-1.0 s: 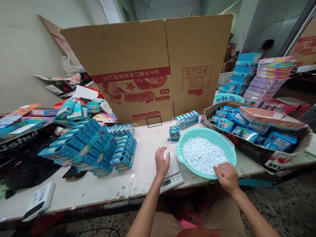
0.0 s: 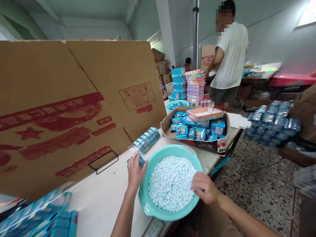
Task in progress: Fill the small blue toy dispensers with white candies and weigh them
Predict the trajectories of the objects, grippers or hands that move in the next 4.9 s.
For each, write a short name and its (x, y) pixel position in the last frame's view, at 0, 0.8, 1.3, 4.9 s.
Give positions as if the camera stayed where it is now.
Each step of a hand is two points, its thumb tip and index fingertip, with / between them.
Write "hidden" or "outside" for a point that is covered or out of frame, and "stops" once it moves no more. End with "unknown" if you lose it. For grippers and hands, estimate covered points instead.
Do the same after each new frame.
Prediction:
left hand: (146, 161)/(142, 154) (189, 213)/(187, 201) (181, 212)/(181, 215) (185, 216)/(184, 218)
right hand: (194, 188)/(193, 191) (182, 143)/(186, 145) (186, 145)/(189, 148) (205, 118)/(207, 114)

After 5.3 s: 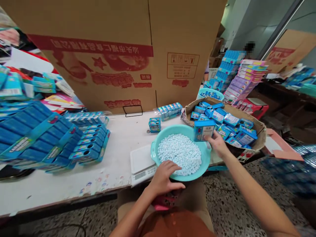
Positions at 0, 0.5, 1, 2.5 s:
blue toy dispenser with white label: (203, 130) (183, 146) (183, 150) (169, 147)
left hand: (185, 186)/(182, 169) (178, 162)/(170, 144) (181, 168)/(180, 152) (174, 152)/(165, 139)
right hand: (205, 136)/(204, 130) (186, 150)/(185, 142) (187, 143)/(184, 143) (173, 142)/(174, 137)

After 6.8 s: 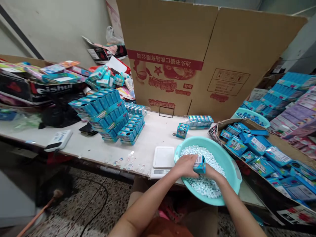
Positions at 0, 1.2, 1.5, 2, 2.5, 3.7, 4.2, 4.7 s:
blue toy dispenser with round opening: (126, 136) hidden hidden hidden (124, 137) (122, 136) (162, 150) (158, 149)
right hand: (194, 172)/(191, 165) (205, 165)/(202, 162) (204, 164)/(201, 162) (205, 164)/(202, 163) stops

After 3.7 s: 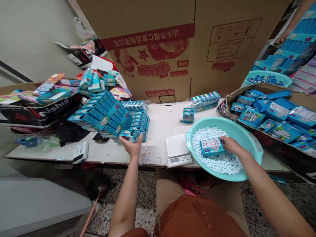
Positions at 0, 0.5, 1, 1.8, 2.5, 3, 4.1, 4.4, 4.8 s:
blue toy dispenser with round opening: (130, 136) (172, 140) (168, 140) (148, 150) (145, 154) (144, 156) (140, 156) stops
left hand: (142, 134)/(122, 134) (180, 146)/(167, 135) (177, 145)/(162, 135) (156, 152)/(138, 148) (153, 156)/(135, 151) (151, 158)/(134, 154) (148, 157)/(130, 153) stops
right hand: (218, 145)/(215, 143) (218, 145)/(215, 144) (219, 144)/(216, 144) (180, 173)/(181, 160) (182, 171)/(182, 157) (185, 166)/(192, 156) (174, 167)/(176, 156) (175, 172)/(176, 157) (176, 172)/(177, 158)

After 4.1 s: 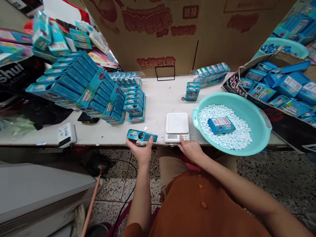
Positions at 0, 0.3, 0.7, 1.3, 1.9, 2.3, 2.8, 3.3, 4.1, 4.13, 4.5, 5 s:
blue toy dispenser with round opening: (142, 137) (142, 137) (142, 137) (141, 137) (143, 134) (170, 118) (174, 119) (174, 119) (174, 119) (172, 119) (127, 120) (129, 116)
left hand: (152, 137)/(130, 134) (153, 136)/(131, 133) (153, 137)/(131, 133) (152, 137)/(129, 134) (153, 135)/(132, 131) (179, 125)/(163, 113) (176, 129)/(160, 115) (145, 133)/(140, 127) (182, 125)/(170, 112) (181, 125)/(169, 112) (139, 118)/(116, 118) (138, 114)/(119, 114)
right hand: (180, 146)/(181, 135) (181, 150)/(181, 136) (182, 151)/(182, 137) (189, 151)/(189, 148) (187, 149)/(187, 144) (194, 154)/(193, 150) (196, 155)/(194, 151) (198, 152)/(196, 147) (200, 153)/(197, 150) (200, 153)/(197, 150) (198, 155)/(194, 152) (198, 156)/(194, 153)

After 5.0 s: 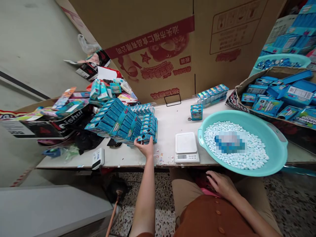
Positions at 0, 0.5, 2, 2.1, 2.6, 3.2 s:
blue toy dispenser with round opening: (144, 139) (148, 137) hidden hidden hidden (150, 133)
left hand: (151, 137)/(137, 138) (154, 137)/(141, 135) (153, 125)/(143, 126) (152, 125)/(142, 126) (152, 126)/(142, 126) (154, 134)/(147, 128)
right hand: (211, 177)/(206, 174) (209, 178)/(205, 175) (210, 179)/(208, 179) (210, 179)/(208, 180) (205, 181)/(204, 183) (161, 136)/(155, 130)

